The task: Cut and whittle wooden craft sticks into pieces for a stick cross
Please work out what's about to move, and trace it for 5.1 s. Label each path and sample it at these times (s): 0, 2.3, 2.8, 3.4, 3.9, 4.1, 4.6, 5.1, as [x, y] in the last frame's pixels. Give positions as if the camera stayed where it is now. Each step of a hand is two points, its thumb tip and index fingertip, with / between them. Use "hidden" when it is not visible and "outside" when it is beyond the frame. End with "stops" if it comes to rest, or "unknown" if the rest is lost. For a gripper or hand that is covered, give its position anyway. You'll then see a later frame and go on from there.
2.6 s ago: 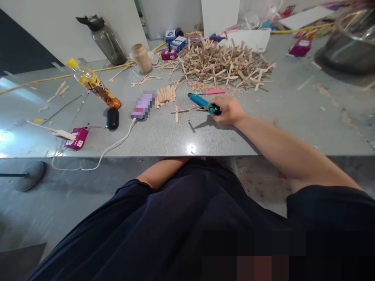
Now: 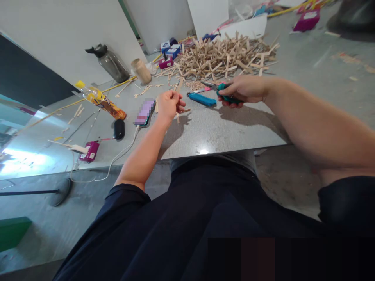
needle-nose pliers with green and black handles: [220, 90] [211, 95] [211, 95] [209, 98] [212, 96] [213, 91] [220, 128] [218, 130]
flat wooden craft stick: [178, 88] [189, 91] [188, 91] [187, 90] [191, 88] [186, 87] [188, 122] [191, 125]
left hand: [180, 93]/[181, 99] [193, 90]/[188, 100] [192, 91]/[190, 101] [185, 88]/[187, 102] [189, 87]/[188, 103] [184, 89]/[187, 104] [188, 126]/[192, 134] [188, 129]/[193, 137]
right hand: [209, 94]/[215, 98] [211, 104]/[206, 99] [209, 106]/[209, 101] [204, 110]/[212, 106] [211, 105]/[213, 102] [216, 105]/[213, 100] [219, 137]/[217, 134] [216, 138]/[217, 135]

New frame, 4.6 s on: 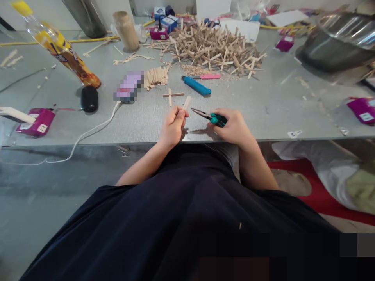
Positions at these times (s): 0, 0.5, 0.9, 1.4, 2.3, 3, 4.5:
flat wooden craft stick: [186, 105] [190, 108] [191, 109] [192, 110] [192, 109] [192, 109] [192, 115]
left hand: [187, 108]/[186, 119] [187, 111]/[187, 122] [189, 112]/[187, 123] [190, 112]/[189, 122] [190, 112]/[190, 121] [190, 114]/[192, 121] [196, 119]/[190, 128]

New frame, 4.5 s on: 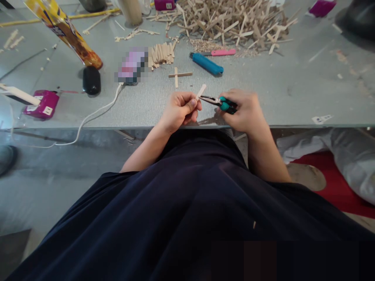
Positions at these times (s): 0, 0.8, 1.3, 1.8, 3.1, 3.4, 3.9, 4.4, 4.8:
needle-nose pliers with green and black handles: [221, 103] [221, 104] [221, 103] [221, 101] [221, 53] [217, 63] [217, 62] [216, 59] [220, 58]
flat wooden craft stick: [200, 93] [202, 97] [202, 94] [201, 91] [200, 28] [197, 41] [196, 41] [195, 40] [194, 36]
left hand: [205, 97]/[197, 111] [207, 101]/[195, 114] [206, 94]/[196, 110] [202, 90]/[199, 105] [194, 40]/[196, 52] [194, 48]/[194, 61] [195, 43]/[195, 60] [196, 52]/[194, 57] [191, 39]/[195, 55]
right hand: [219, 113]/[223, 112] [219, 114]/[219, 108] [220, 114]/[219, 106] [218, 113]/[219, 105] [216, 72]/[226, 63] [211, 77]/[220, 70] [211, 74]/[214, 68] [210, 74]/[217, 65] [214, 71]/[222, 63]

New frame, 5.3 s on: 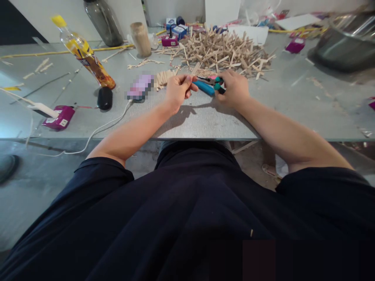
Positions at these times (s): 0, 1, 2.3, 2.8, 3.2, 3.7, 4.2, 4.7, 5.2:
needle-nose pliers with green and black handles: [215, 83] [218, 88] [218, 93] [219, 94] [219, 95] stops
flat wooden craft stick: [194, 73] [200, 81] [204, 85] [203, 86] [202, 86] [202, 89] [203, 86] [202, 93] [200, 88]
left hand: [192, 73]/[195, 81] [194, 82]/[196, 88] [198, 87]/[197, 93] [204, 90]/[197, 95] [204, 91]/[199, 100] [204, 94]/[195, 104] [200, 92]/[194, 100] [202, 99]/[192, 102] [204, 97]/[195, 107]
right hand: [210, 95]/[216, 85] [211, 100]/[214, 94] [213, 106]/[215, 99] [216, 109]/[214, 104] unknown

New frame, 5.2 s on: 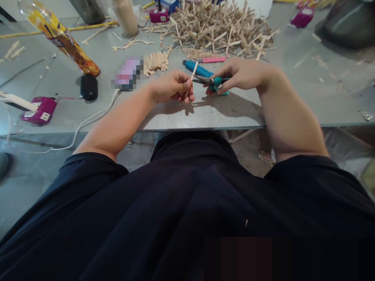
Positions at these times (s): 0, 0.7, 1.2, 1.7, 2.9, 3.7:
needle-nose pliers with green and black handles: [214, 82] [215, 84] [214, 85] [214, 85] [212, 72] [213, 73]
flat wooden craft stick: [194, 72] [195, 77] [195, 78] [195, 80] [192, 49] [182, 45]
left hand: [198, 82]/[189, 94] [196, 88]/[183, 95] [192, 89]/[183, 95] [193, 87]/[184, 95] [194, 63]/[189, 73] [188, 53]/[181, 66]
right hand: [213, 96]/[209, 91] [211, 99]/[213, 97] [208, 100]/[217, 97] [213, 100]/[216, 96] [204, 88]/[215, 79] [207, 88]/[207, 80]

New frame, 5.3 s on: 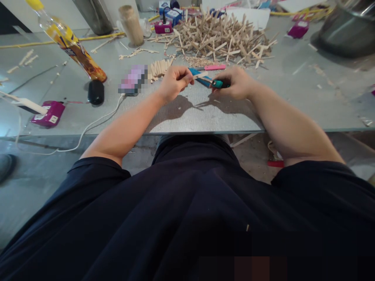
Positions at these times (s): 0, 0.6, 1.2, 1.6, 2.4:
flat wooden craft stick: [200, 76] [199, 79] [199, 86] [198, 74] [199, 72]
left hand: [193, 75]/[189, 84] [193, 81]/[189, 89] [191, 87]/[189, 93] [197, 80]/[190, 88] [193, 74]/[188, 83]

